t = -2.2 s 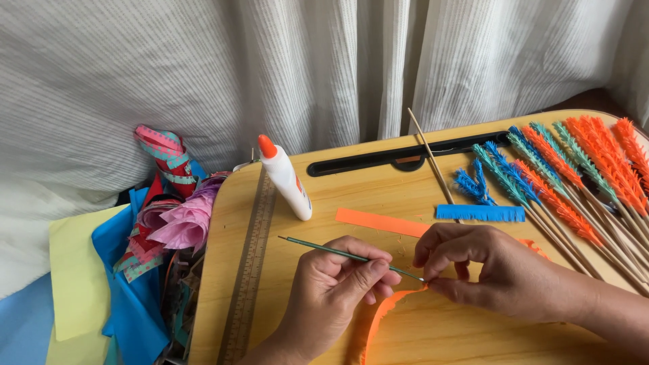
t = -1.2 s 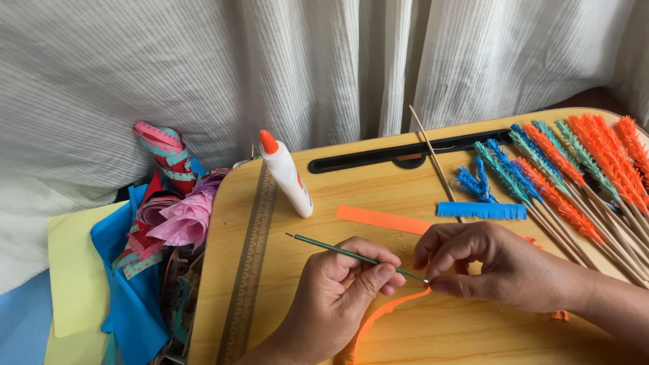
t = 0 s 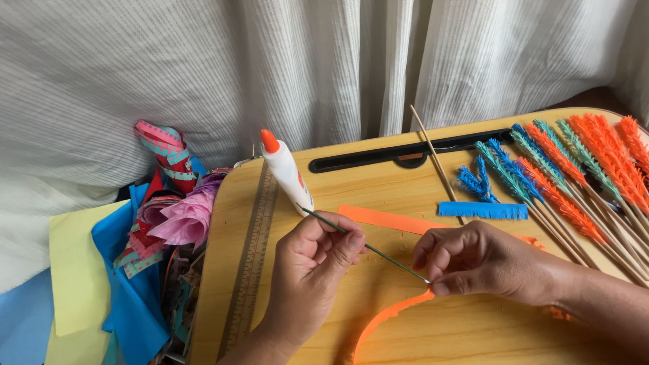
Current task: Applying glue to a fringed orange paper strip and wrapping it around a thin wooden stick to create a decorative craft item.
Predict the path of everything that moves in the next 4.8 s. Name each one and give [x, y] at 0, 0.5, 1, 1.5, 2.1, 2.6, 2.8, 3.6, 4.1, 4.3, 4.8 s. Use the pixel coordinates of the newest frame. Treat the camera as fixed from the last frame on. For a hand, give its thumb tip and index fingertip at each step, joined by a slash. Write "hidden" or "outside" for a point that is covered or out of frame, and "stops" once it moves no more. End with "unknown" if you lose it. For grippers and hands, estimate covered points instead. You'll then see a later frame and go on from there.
thin green stick: [367, 246] [368, 246] [369, 247] [371, 249] [371, 247] [371, 246] [372, 246] [384, 246] [383, 249] [384, 252] [387, 255]
fringed orange paper strip: [373, 323] [375, 324] [375, 323] [376, 326] [382, 325] [386, 324] [387, 323] [414, 315] [483, 289] [490, 286] [490, 285]
left hand: [360, 238]/[357, 235] [361, 241]/[363, 235] [360, 241]/[362, 235] [366, 244]/[367, 236] [363, 244]/[365, 232] [361, 243]/[363, 229] [362, 244]/[362, 229] [371, 251]/[382, 222] [369, 257]/[378, 248] [376, 258]/[379, 258] [383, 261]/[385, 268]
right hand: [434, 293]/[434, 290] [435, 294]/[439, 291] [437, 290]/[437, 293] [438, 293]/[438, 296] [440, 290]/[442, 289] [443, 288]/[441, 283] [443, 289]/[443, 282] [446, 273]/[454, 270] [470, 233]/[437, 220] [452, 232]/[444, 222] [451, 233]/[444, 224]

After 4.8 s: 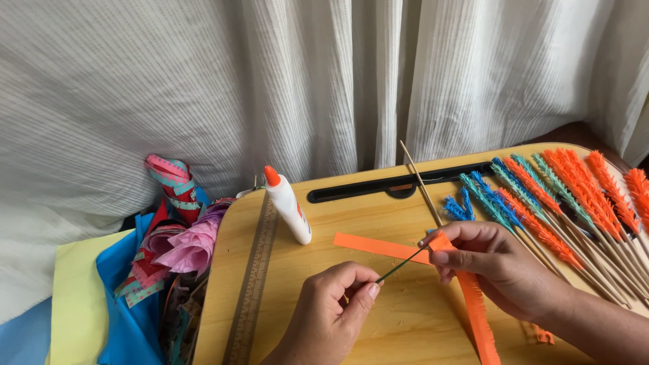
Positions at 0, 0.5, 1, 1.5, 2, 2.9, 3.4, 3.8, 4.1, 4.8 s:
thin green stick: [379, 281] [380, 282] [379, 283] [377, 282] [370, 269] [379, 280] [385, 282] [384, 282] [386, 283] [392, 287]
fringed orange paper strip: [477, 310] [475, 313] [474, 314] [477, 315] [469, 341] [470, 312] [472, 317] stops
left hand: [376, 287]/[378, 294] [376, 288]/[380, 292] [376, 289]/[378, 291] [376, 287]/[378, 288] [368, 278]/[366, 276] [381, 288]/[379, 285] [381, 287]/[385, 290] [384, 290]/[385, 287] [385, 290]/[385, 288] [388, 295]/[395, 291]
right hand: [439, 260]/[432, 251] [438, 275]/[432, 255] [436, 285]/[423, 269] [442, 287]/[424, 272] [418, 286]/[411, 251] [450, 252]/[450, 183] [444, 257]/[448, 184] [442, 260]/[446, 186] [443, 260]/[447, 188] [449, 255]/[457, 186]

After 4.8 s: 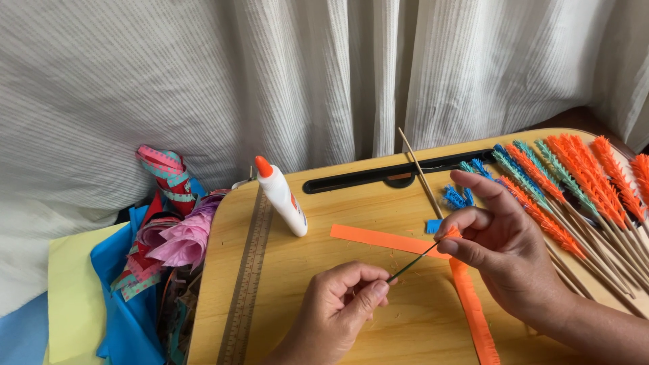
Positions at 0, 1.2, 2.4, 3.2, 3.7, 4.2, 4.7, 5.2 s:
fringed orange paper strip: [473, 310] [476, 310] [478, 310] [477, 309] [478, 309] [477, 305] [483, 303] [489, 305]

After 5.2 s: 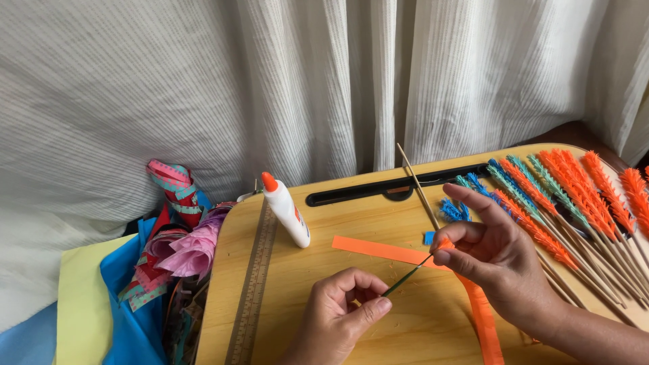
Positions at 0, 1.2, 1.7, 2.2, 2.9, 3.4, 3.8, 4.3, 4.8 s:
thin green stick: [385, 294] [387, 295] [388, 294] [384, 294] [384, 304] [374, 277] [386, 269] [387, 289] [380, 287]
fringed orange paper strip: [484, 315] [481, 317] [481, 317] [479, 318] [473, 322] [464, 317] [467, 321] [473, 317] [476, 313]
left hand: [389, 301]/[387, 297] [389, 302]/[388, 297] [389, 301]/[393, 298] [389, 301]/[389, 293] [361, 273]/[391, 284] unknown

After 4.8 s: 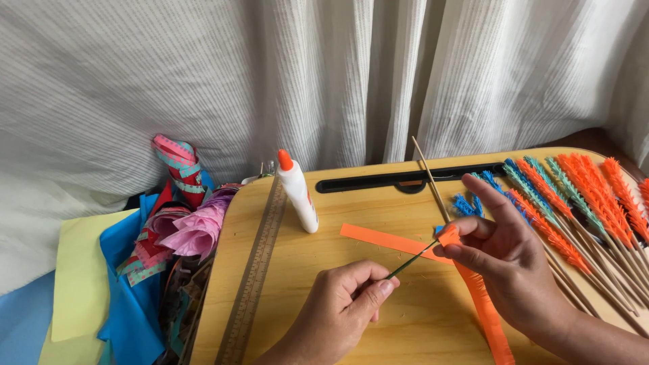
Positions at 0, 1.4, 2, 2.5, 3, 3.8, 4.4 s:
thin green stick: [389, 277] [387, 273] [385, 275] [395, 287] [399, 291] [394, 299] [390, 304]
fringed orange paper strip: [487, 310] [487, 311] [484, 306] [487, 315] [489, 316] [503, 304] [328, 291]
left hand: [393, 283]/[389, 299] [379, 274]/[387, 289] [378, 274]/[392, 287] [387, 287]/[396, 301] [393, 289]/[402, 305] [459, 261]/[467, 249] [407, 239]/[407, 246]
right hand: [453, 250]/[466, 178] [449, 254]/[458, 184] [470, 244]/[457, 185] [469, 256]/[452, 198] [468, 260]/[459, 186] [458, 245]/[462, 180] [445, 255]/[443, 194]

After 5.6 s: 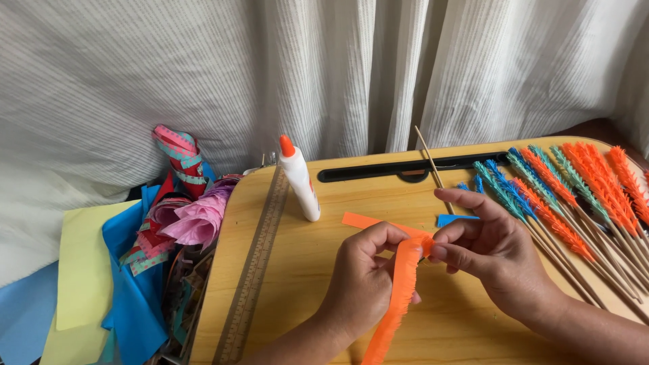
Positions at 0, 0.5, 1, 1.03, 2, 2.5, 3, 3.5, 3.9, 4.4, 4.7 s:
thin green stick: hidden hidden hidden hidden hidden hidden hidden hidden hidden [423, 253] [386, 281]
fringed orange paper strip: [400, 302] [403, 303] [405, 305] [406, 305] [418, 306] [415, 306] [410, 306] [413, 306] [418, 305] [398, 296] [399, 290]
left hand: [418, 258]/[415, 260] [419, 259]/[414, 259] [420, 256]/[420, 254] [420, 256]/[420, 254] [424, 259]/[419, 254] [420, 255]/[419, 248] [418, 252]/[414, 245] [418, 250]/[416, 249] [420, 252]/[418, 253] [401, 236]/[400, 213] [392, 242]/[394, 199]
right hand: [438, 249]/[438, 195] [440, 251]/[441, 191] [437, 253]/[445, 184] [437, 253]/[446, 184] [435, 253]/[439, 186] [438, 255]/[447, 185] [435, 254]/[447, 186] [440, 252]/[449, 188] [435, 248]/[436, 198] [444, 240]/[454, 183] [452, 233]/[464, 174]

